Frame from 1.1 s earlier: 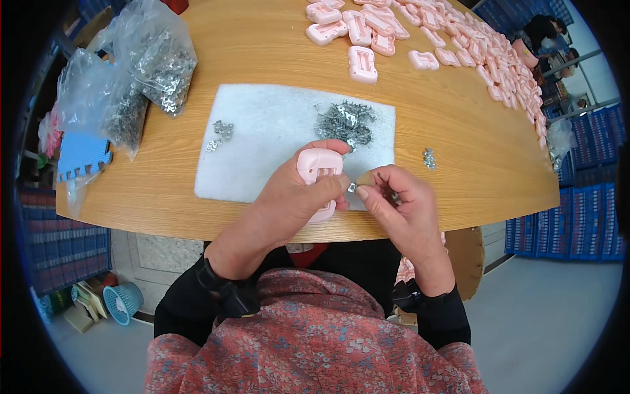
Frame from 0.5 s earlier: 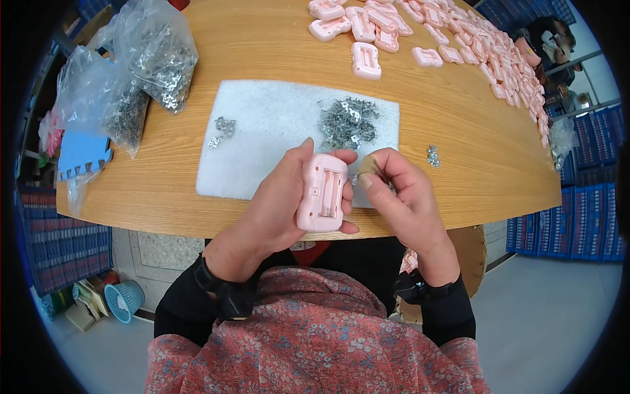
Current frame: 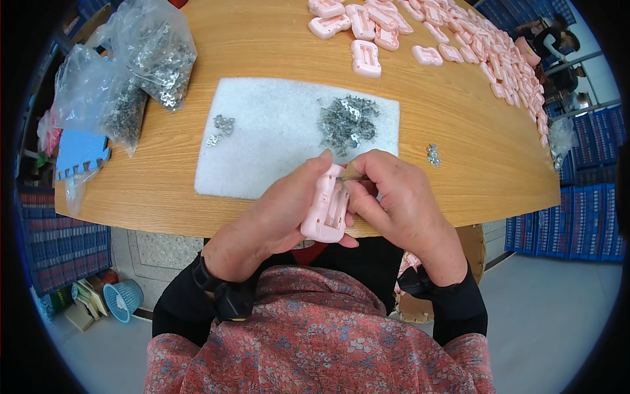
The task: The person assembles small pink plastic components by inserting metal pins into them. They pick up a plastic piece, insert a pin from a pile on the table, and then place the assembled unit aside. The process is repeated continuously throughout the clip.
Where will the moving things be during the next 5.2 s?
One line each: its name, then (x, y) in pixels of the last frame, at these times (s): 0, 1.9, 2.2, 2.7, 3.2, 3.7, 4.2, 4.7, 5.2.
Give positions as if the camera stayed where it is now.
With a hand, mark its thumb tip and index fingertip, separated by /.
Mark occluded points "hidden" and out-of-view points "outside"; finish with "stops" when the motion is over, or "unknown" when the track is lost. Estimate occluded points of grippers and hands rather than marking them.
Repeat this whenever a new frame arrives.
pink plastic battery casing: (328, 204) (269, 206) (216, 208) (220, 182) (276, 196) (297, 202) (300, 212) (316, 215) (305, 209)
thin metal tweezers: (354, 178) hidden hidden hidden (297, 162) (323, 170) (337, 173) (361, 165) hidden
left hand: (325, 153)/(360, 186) (266, 175)/(299, 165) (203, 183)/(228, 162) (222, 168)/(237, 138) (253, 156)/(299, 155) (280, 163)/(319, 162) (290, 169)/(319, 158) (308, 188)/(319, 163) (309, 185)/(330, 182)
right hand: (351, 187)/(361, 179) (338, 162)/(338, 149) (247, 120)/(249, 112) (264, 157)/(268, 146) (302, 173)/(305, 162) (317, 175)/(321, 162) (311, 183)/(311, 184) (330, 184)/(334, 184) (347, 193)/(344, 172)

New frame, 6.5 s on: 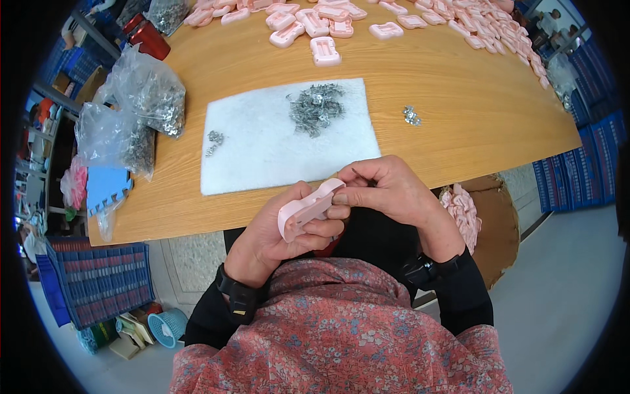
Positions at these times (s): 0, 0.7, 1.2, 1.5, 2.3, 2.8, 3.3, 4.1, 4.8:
pink plastic battery casing: (310, 209) (328, 203) (331, 192) (338, 201) (336, 177) stops
thin metal tweezers: hidden (363, 173) hidden hidden (359, 159) (354, 161) stops
left hand: (313, 192)/(341, 193) (326, 195)/(337, 185) (327, 185)/(336, 180) (336, 186)/(340, 160) (338, 172)/(336, 151) stops
right hand: (339, 196)/(335, 187) (349, 189)/(346, 192) (353, 182)/(349, 177) (355, 178)/(345, 163) (370, 174)/(367, 164) (367, 180)/(363, 169) (367, 174)/(367, 167) (366, 163)/(366, 165) (362, 157)/(366, 161)

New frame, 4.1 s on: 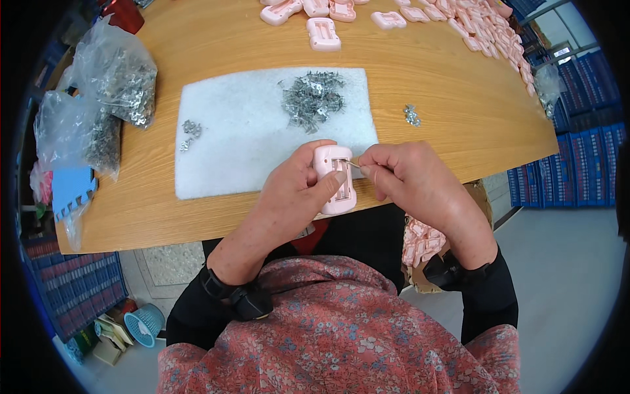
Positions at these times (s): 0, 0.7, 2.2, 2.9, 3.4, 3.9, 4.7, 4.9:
pink plastic battery casing: (336, 179) (334, 177) (310, 186) (316, 197) (315, 197) (318, 191) (340, 182) (339, 177)
thin metal tweezers: (354, 164) (352, 163) (385, 144) (368, 154) (367, 154) (374, 155) (386, 152) (374, 172)
left hand: (339, 173)/(335, 150) (338, 172)/(335, 147) (323, 153)/(344, 144) (332, 170)/(352, 174) (328, 164)/(354, 181) (332, 166)/(364, 173) (350, 173)/(346, 165) (345, 166)/(345, 158)
right hand: (370, 168)/(368, 168) (365, 161)/(367, 164) (369, 162)/(361, 148) (349, 184)/(344, 176) (352, 188)/(348, 179) (356, 179)/(349, 170) (391, 172)/(386, 164) (384, 185)/(383, 170)

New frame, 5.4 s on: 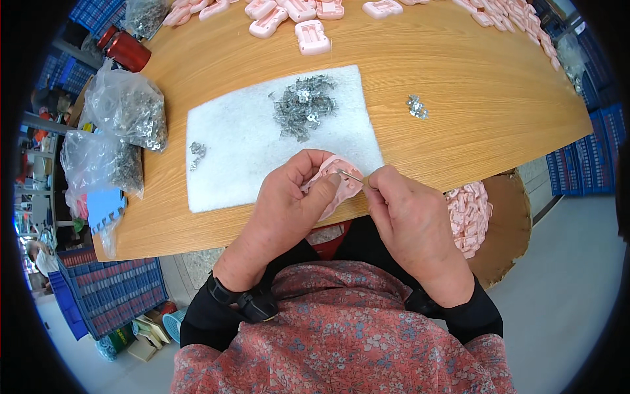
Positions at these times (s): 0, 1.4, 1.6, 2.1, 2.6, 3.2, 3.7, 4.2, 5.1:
pink plastic battery casing: (337, 184) (343, 184) (343, 186) (342, 191) (356, 192) (354, 199) (353, 198) (378, 209) hidden
thin metal tweezers: (354, 178) (385, 188) (386, 180) (380, 166) (385, 163) (388, 171) (387, 170) (419, 182) hidden
left hand: (336, 175)/(340, 167) (344, 173)/(349, 170) (345, 175)/(352, 171) (337, 181)/(349, 169) (349, 179)/(360, 169) (352, 187)/(359, 182) (359, 192)/(363, 186) (339, 179)/(360, 172) (328, 34)/(297, 28)
right hand: (370, 192)/(381, 189) (379, 191)/(390, 188) (370, 189)/(372, 186) (362, 188)/(361, 185) (373, 192)/(367, 187) (371, 202)/(371, 200) (371, 199)/(371, 198) (403, 207)/(403, 207) (489, 191)/(482, 185)

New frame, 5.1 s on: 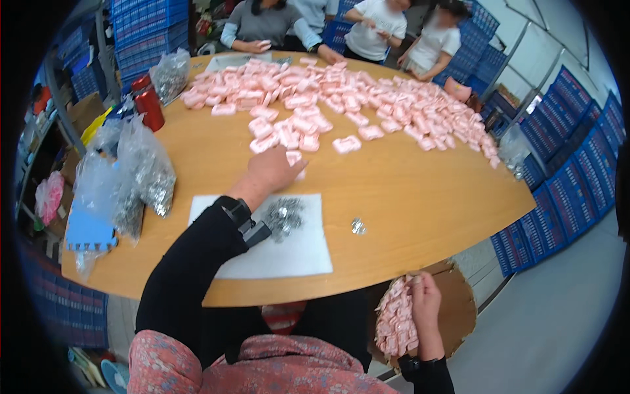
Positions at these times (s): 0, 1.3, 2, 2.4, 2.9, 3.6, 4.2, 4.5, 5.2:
pink plastic battery casing: (294, 164) (306, 252) (276, 271) (282, 267) (303, 256) (295, 260) (298, 268) (299, 269) (303, 276)
thin metal tweezers: hidden (345, 241) (376, 230) (376, 232) (347, 255) (338, 244) (313, 250) (311, 251) (334, 248)
small metal contact plate: hidden hidden hidden (359, 233) (323, 255) (317, 245) (303, 250) (301, 251) hidden
left hand: (303, 165)/(282, 154) (313, 269)/(304, 239) (283, 258)/(298, 253) (295, 263)/(303, 252) (319, 259)/(323, 239) (285, 230)/(316, 235) (284, 238)/(315, 247) (287, 239)/(316, 249) (292, 246)/(319, 256)
right hand: (415, 279)/(410, 277) (328, 252)/(324, 252) (369, 237)/(373, 232) (368, 242)/(371, 237) (331, 261)/(332, 250) (324, 250)/(325, 244) (312, 257)/(313, 251) (313, 259)/(314, 252) (312, 257)/(308, 253)

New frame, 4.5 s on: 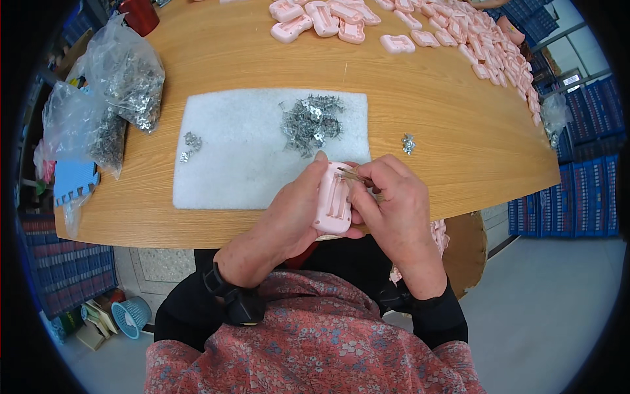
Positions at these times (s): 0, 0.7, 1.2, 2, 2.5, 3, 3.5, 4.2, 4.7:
pink plastic battery casing: (335, 199) (339, 210) (348, 225) (306, 196) (366, 186) (249, 218) (191, 208) (231, 201) (250, 198)
thin metal tweezers: (354, 175) (389, 177) (395, 190) hidden hidden hidden (210, 132) (250, 153) (266, 178)
small metal contact clip: hidden hidden hidden hidden hidden hidden (202, 138) (227, 158) (251, 176)
left hand: (321, 155)/(359, 171) (328, 165)/(361, 181) (341, 207)/(358, 177) (320, 172)/(340, 171) (342, 183)/(353, 161) (246, 196)/(282, 183) (167, 184)/(209, 169) (203, 170)/(245, 157) (222, 169)/(262, 159)
right hand: (356, 187)/(359, 177) (358, 186)/(350, 177) (361, 197)/(361, 195) (342, 211)/(337, 194) (371, 212)/(381, 195) (281, 177)/(284, 164) (215, 135)/(216, 125) (231, 176)/(239, 175) (264, 182)/(267, 174)

